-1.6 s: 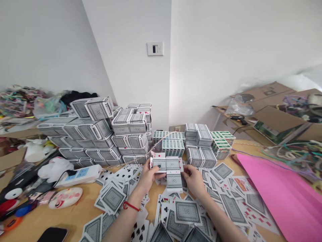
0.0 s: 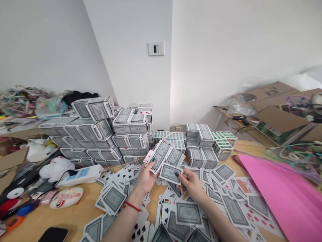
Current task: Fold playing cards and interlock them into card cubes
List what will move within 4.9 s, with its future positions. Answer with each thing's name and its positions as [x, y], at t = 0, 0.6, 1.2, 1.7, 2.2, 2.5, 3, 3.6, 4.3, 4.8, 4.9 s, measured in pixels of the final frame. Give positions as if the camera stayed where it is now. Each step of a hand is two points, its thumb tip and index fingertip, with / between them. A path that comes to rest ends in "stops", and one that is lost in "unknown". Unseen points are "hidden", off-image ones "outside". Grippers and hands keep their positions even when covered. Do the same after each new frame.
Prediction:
two of diamonds playing card: [171, 174] [171, 173] [171, 174] [173, 170] [171, 175] [173, 171] [172, 173] [173, 171] [177, 168] stops
left hand: [155, 162]/[153, 154] [154, 162]/[153, 154] [155, 162]/[153, 154] [157, 163]/[155, 153] [157, 162]/[155, 154] [156, 161]/[155, 154] [154, 161]/[153, 155] [157, 162]/[156, 156] [161, 164]/[162, 160] [163, 165]/[163, 162] [164, 166]/[164, 162]
right hand: [178, 174]/[179, 179] [179, 174]/[180, 179] [178, 173]/[179, 179] [180, 170]/[180, 175] [180, 173]/[175, 171] [178, 173]/[180, 165] [178, 173]/[179, 174] [179, 172]/[179, 175] [183, 169]/[183, 171] stops

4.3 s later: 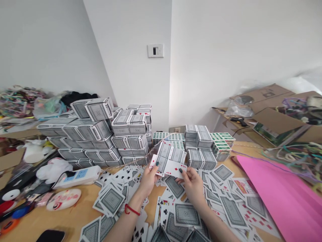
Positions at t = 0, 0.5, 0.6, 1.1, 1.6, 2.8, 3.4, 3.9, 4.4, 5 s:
interlocked grey-backed playing card assembly: [167, 157] [168, 156] [168, 156] [172, 161] [174, 162] [175, 163] [179, 166] [181, 168] [176, 162] [163, 154]
two of diamonds playing card: [176, 169] [177, 168] [177, 168] [177, 172] [177, 175] [177, 174] [177, 176] hidden hidden [173, 179]
left hand: [160, 165]/[161, 161] [162, 166]/[162, 162] [163, 167]/[162, 163] [164, 168]/[164, 174] [165, 169]/[164, 175] [166, 170]/[168, 172] [169, 174]/[171, 176] [176, 183]/[174, 177] [173, 176]/[170, 174] [164, 167]/[163, 168]
right hand: [182, 170]/[182, 172] [184, 170]/[184, 172] [183, 169]/[183, 172] [179, 172]/[180, 180] [177, 173]/[182, 185] [178, 172]/[179, 185] [175, 175]/[178, 181] unknown

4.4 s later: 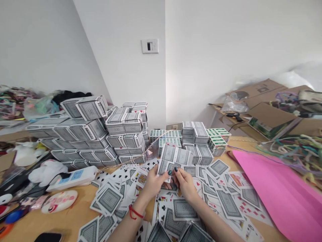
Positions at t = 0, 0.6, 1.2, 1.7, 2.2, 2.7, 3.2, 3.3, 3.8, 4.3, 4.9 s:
interlocked grey-backed playing card assembly: [173, 159] [160, 152] [161, 153] [161, 153] [160, 154] [161, 153] [164, 153] stops
two of diamonds playing card: hidden [171, 176] [175, 166] [185, 173] [181, 171] [174, 165] stops
left hand: [170, 173]/[168, 172] [161, 165]/[160, 165] [162, 165]/[160, 167] [162, 165]/[161, 166] [161, 167]/[162, 171] [159, 166]/[159, 169] [164, 168]/[165, 168] [163, 167]/[164, 167] [165, 168]/[165, 166] [165, 168]/[166, 170] [165, 167]/[165, 172]
right hand: [176, 170]/[176, 181] [173, 180]/[173, 175] [180, 165]/[181, 170] [184, 167]/[180, 164] [180, 166]/[180, 162] [176, 171]/[177, 176] [178, 169]/[181, 178] [178, 169]/[180, 178] [180, 168]/[181, 177] [180, 169]/[181, 178] [180, 167]/[180, 174]

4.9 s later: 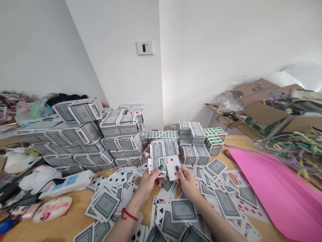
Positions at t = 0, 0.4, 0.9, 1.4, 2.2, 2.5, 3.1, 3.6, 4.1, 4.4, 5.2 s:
interlocked grey-backed playing card assembly: [162, 155] [161, 157] [162, 157] [160, 157] [162, 156] [162, 156] [164, 160] [168, 163] [162, 177] [163, 178] [164, 180]
left hand: [162, 169]/[162, 174] [161, 170]/[160, 174] [163, 170]/[162, 173] [159, 170]/[159, 174] [163, 168]/[162, 171] [164, 168]/[162, 170] [166, 173]/[164, 183] [165, 185]/[169, 171] [154, 167]/[154, 157] [154, 167]/[154, 158] [156, 168]/[157, 160]
right hand: [177, 168]/[178, 176] [178, 167]/[180, 175] [178, 166]/[179, 173] [175, 170]/[179, 178] [178, 166]/[179, 174] [178, 166]/[180, 174] [179, 165]/[180, 172] [182, 163]/[182, 169] [174, 170]/[178, 177] [176, 170]/[178, 175] [176, 171]/[179, 178]

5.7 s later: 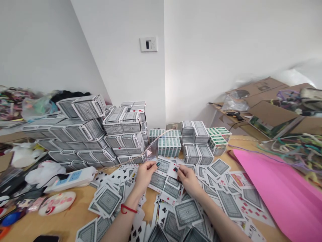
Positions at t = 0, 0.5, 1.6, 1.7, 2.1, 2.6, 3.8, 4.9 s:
interlocked grey-backed playing card assembly: [165, 179] [165, 180] [168, 178] [168, 178] [167, 180] [166, 181] [169, 187] [166, 165]
left hand: [158, 165]/[158, 164] [158, 165]/[158, 167] [161, 169]/[159, 171] [161, 169]/[159, 171] [159, 168]/[161, 163] [159, 166]/[160, 168] [164, 168]/[163, 176] [155, 163]/[150, 157]
right hand: [176, 170]/[179, 177] [176, 171]/[179, 180] [179, 167]/[180, 174] [178, 167]/[180, 175] [176, 170]/[181, 177] [174, 170]/[181, 178] [172, 168]/[177, 183] [179, 166]/[176, 165]

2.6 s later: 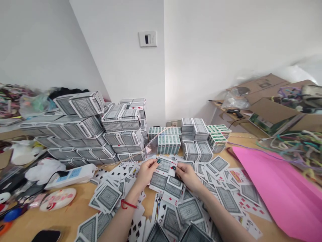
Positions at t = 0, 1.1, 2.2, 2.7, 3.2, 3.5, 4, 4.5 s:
interlocked grey-backed playing card assembly: [166, 177] [168, 183] [165, 162] [170, 161] [172, 162] [172, 160] [167, 167] [166, 166]
left hand: [159, 163]/[160, 165] [163, 166]/[163, 173] [154, 160]/[150, 154] [160, 162]/[160, 157] [163, 165]/[161, 157] [165, 167]/[162, 162] [156, 163]/[158, 159] [159, 164]/[159, 159]
right hand: [173, 167]/[180, 175] [171, 165]/[176, 179] [179, 163]/[175, 162] [174, 165]/[176, 167] [175, 166]/[178, 168] [175, 166]/[174, 168] [178, 168]/[182, 154] [176, 167]/[175, 168]

